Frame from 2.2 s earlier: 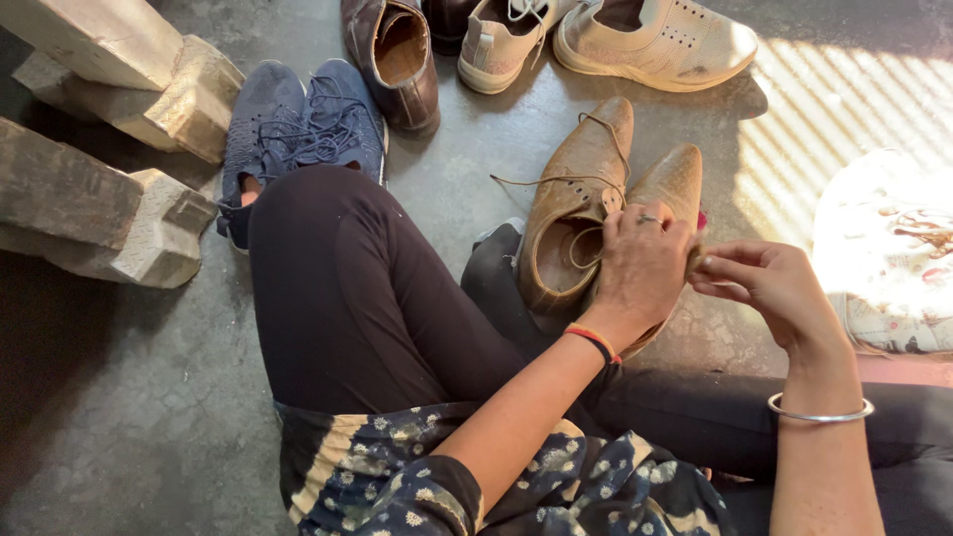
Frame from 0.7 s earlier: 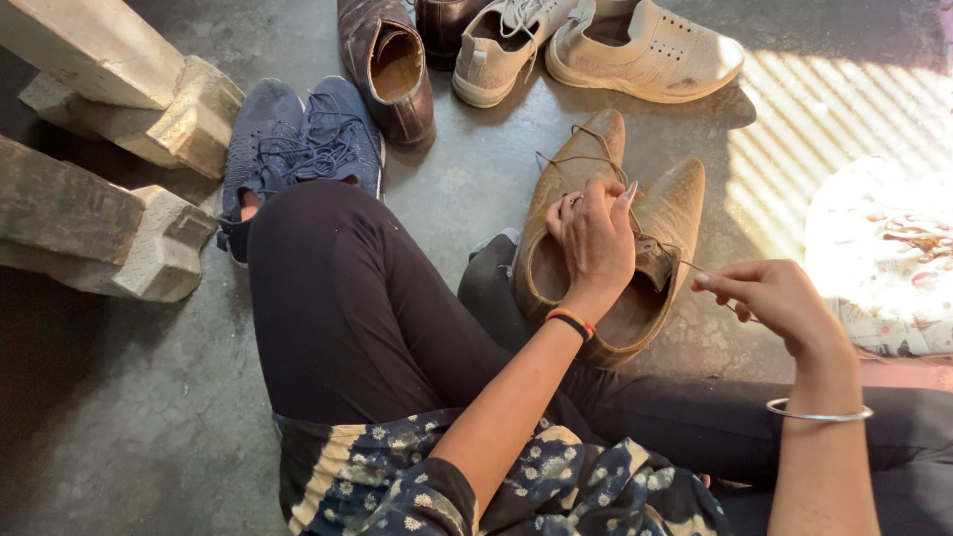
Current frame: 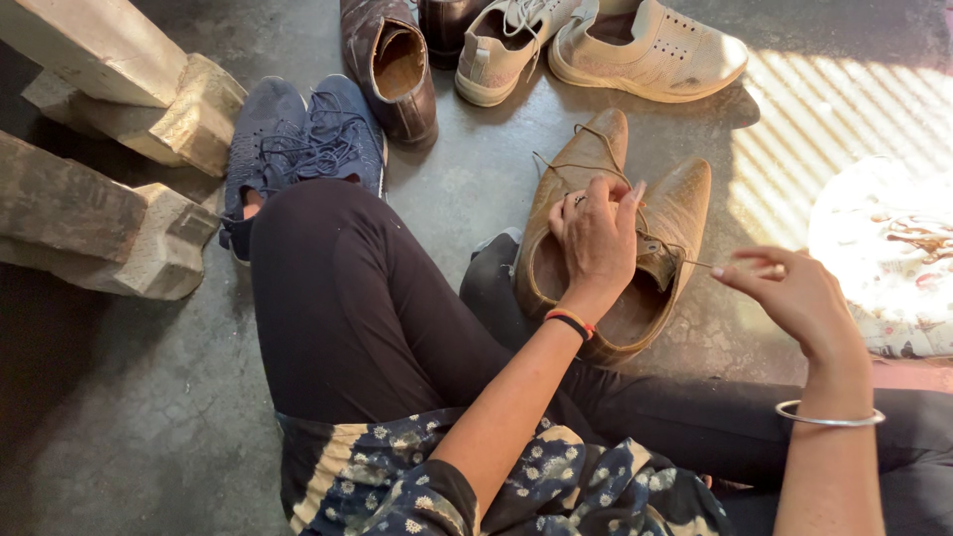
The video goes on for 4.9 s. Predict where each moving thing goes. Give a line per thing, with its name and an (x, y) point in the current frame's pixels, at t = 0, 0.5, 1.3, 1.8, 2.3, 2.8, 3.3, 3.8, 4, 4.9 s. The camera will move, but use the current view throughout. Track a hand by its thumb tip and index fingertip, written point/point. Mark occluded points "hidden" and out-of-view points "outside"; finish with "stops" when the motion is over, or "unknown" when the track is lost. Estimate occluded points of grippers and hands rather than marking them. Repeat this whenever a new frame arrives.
tan pointed leather shoe: (657, 261) (654, 255) (661, 282) (659, 271) (652, 266) (659, 256) (654, 253) stops
thin brown shoelace: (670, 253) (664, 250) (667, 249) (661, 239) (659, 232) (694, 227) (666, 234) (666, 236) (669, 231) (681, 248)
left hand: (644, 196)/(625, 192) (634, 266)/(629, 228) (642, 270)/(639, 248) (644, 260)/(649, 240) (643, 252)/(644, 234) (686, 255)/(686, 235) (640, 147)/(634, 212) (623, 148)/(626, 202) (646, 141)/(654, 171) (681, 233)/(666, 259)
right hand: (719, 276)/(739, 261) (664, 268)/(671, 243) (684, 258)/(680, 247) (664, 252)/(677, 251) (661, 248)/(674, 241) (757, 224)/(743, 206) (699, 272)/(704, 268) (710, 279)/(711, 284) (697, 266)/(703, 254) (694, 269)/(690, 246)

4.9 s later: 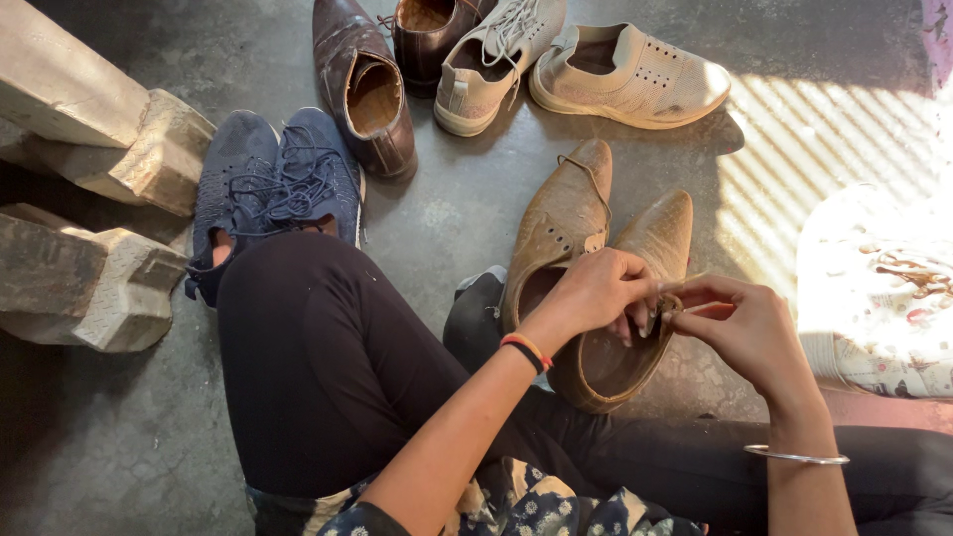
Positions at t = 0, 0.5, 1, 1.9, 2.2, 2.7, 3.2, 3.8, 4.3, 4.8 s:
tan pointed leather shoe: (631, 302) (635, 302) (636, 301) (636, 300) (635, 301) (634, 298) (636, 280) (636, 280) (634, 298) (634, 297)
thin brown shoelace: (663, 298) (667, 293) (667, 299) (665, 302) (666, 299) (682, 300) (716, 305) (646, 285) (694, 303) (643, 287)
left hand: (661, 285)/(648, 310) (660, 283)/(684, 289) (651, 294)/(646, 305) (650, 295)/(646, 302) (656, 301)/(650, 305) (646, 305)/(650, 264) (743, 365)/(722, 351) (686, 362)/(678, 340) (634, 303)/(608, 276) (633, 299)/(614, 276)
right hand: (676, 319)/(672, 293) (676, 321)/(682, 294) (675, 319)/(673, 299) (674, 317)/(673, 297) (673, 316)/(672, 296) (744, 288)/(733, 290) (881, 288)/(866, 291) (720, 281)/(720, 274) (884, 249)/(871, 255) (654, 292)/(650, 279)

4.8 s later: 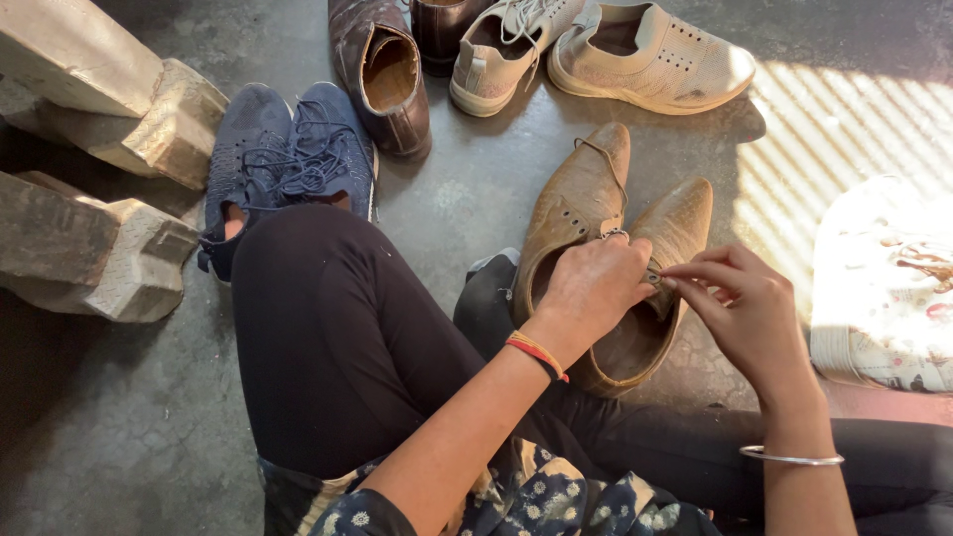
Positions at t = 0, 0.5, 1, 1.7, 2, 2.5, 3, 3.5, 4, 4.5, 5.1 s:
thin brown shoelace: (661, 277) (696, 293) (666, 275) (664, 277) (652, 274) (656, 272) (653, 269) (655, 298) (674, 308) (657, 271) (671, 279)
left hand: (650, 289)/(631, 265) (649, 288)/(630, 264) (644, 286)/(628, 266) (644, 284)/(629, 265) (639, 280)/(629, 266) (635, 268)/(630, 267) (634, 267)/(629, 268) (642, 262)/(635, 250) (635, 257)/(632, 245) (533, 144)/(527, 151) (646, 276)/(639, 256)
right hand: (673, 282)/(668, 269) (713, 268)/(706, 253) (687, 279)/(684, 265) (686, 282)/(689, 271) (662, 283)/(665, 275) (661, 273)/(658, 270) (659, 273)/(658, 273) (657, 279)/(665, 271) (671, 269)/(707, 230) (681, 312)/(684, 298) (717, 309)/(706, 310)

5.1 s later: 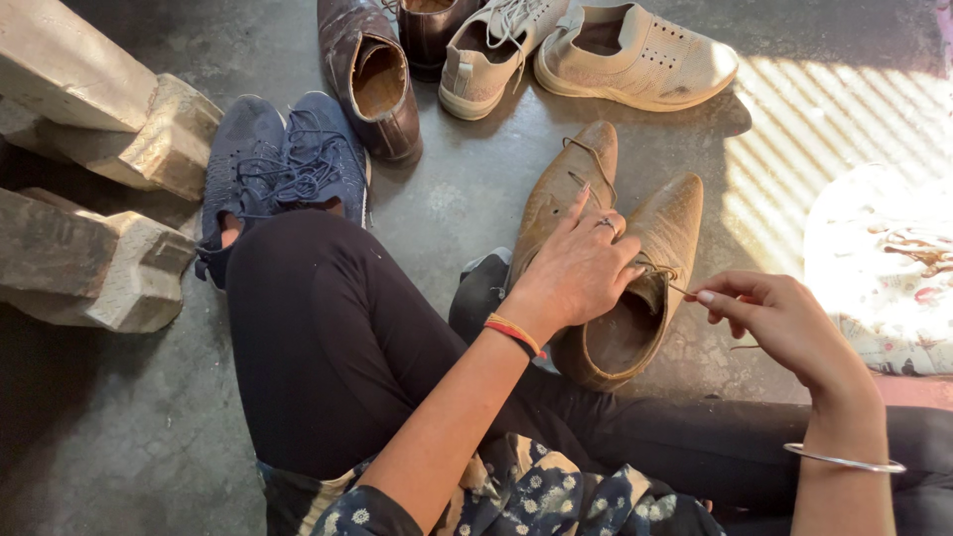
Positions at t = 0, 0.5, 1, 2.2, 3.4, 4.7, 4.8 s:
left hand: (633, 272)/(627, 252) (619, 249)/(610, 256) (645, 217)/(640, 248) (666, 195)/(670, 230) (682, 235)/(662, 268) (627, 227)/(622, 214) (636, 245)/(628, 233)
right hand: (705, 302)/(695, 304) (716, 311)/(710, 318) (776, 293)/(748, 291) (753, 235)/(745, 216) (684, 271)/(672, 270) (707, 279)/(748, 245) (703, 279)/(732, 243)

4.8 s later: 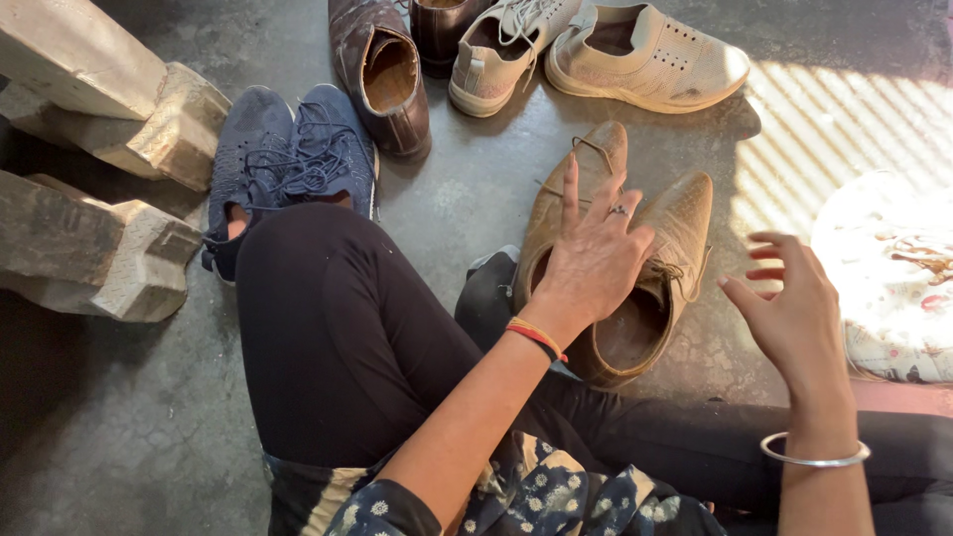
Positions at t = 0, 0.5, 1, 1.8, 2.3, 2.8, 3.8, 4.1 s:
thin brown shoelace: (664, 270) (662, 270) (671, 270) (684, 263) stops
left hand: (648, 247)/(640, 236) (633, 242)/(629, 236) (660, 207)/(661, 227) (677, 247)/(684, 238) (677, 251)/(682, 237) (667, 244)/(671, 226) (662, 244)/(675, 233) (661, 256)/(679, 237)
right hand: (713, 283)/(742, 249) (703, 296)/(699, 291) (750, 276)/(726, 274) (717, 252)/(703, 244) (712, 263)/(704, 242) (716, 261)/(707, 247) (699, 264)/(688, 255) (702, 265)/(689, 249)

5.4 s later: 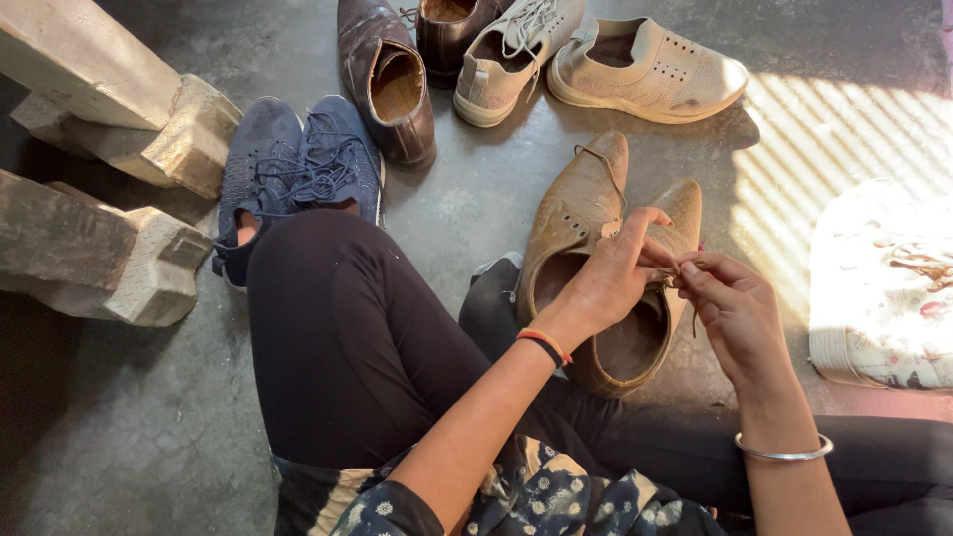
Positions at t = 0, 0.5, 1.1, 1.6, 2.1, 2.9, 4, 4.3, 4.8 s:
tan pointed leather shoe: (573, 238) (573, 238) (573, 238) (573, 238) (573, 238) (573, 238) (578, 242) (591, 248) (612, 263)
thin brown shoelace: (673, 275) (662, 276) (664, 269) (664, 268) (658, 276) (659, 279) (752, 273) stops
thin brown shoelace: (615, 180) (615, 180) (615, 180) (615, 180) (615, 180) (615, 180) (615, 180) (618, 201) (681, 248)
left hand: (661, 266)/(665, 219) (653, 265)/(664, 224) (672, 249)/(660, 269) (667, 249)/(656, 245) (619, 242)/(607, 220) (629, 230)/(611, 218) (629, 286)/(595, 223) (639, 302)/(588, 224) (673, 285)/(651, 195)
right hand: (688, 266)/(679, 259) (671, 277)/(672, 261) (665, 274)/(676, 274) (671, 271)/(680, 269) (683, 299)/(696, 303) (683, 307)/(695, 294) (653, 259)/(643, 219) (645, 242)/(645, 221) (749, 308)/(721, 296)

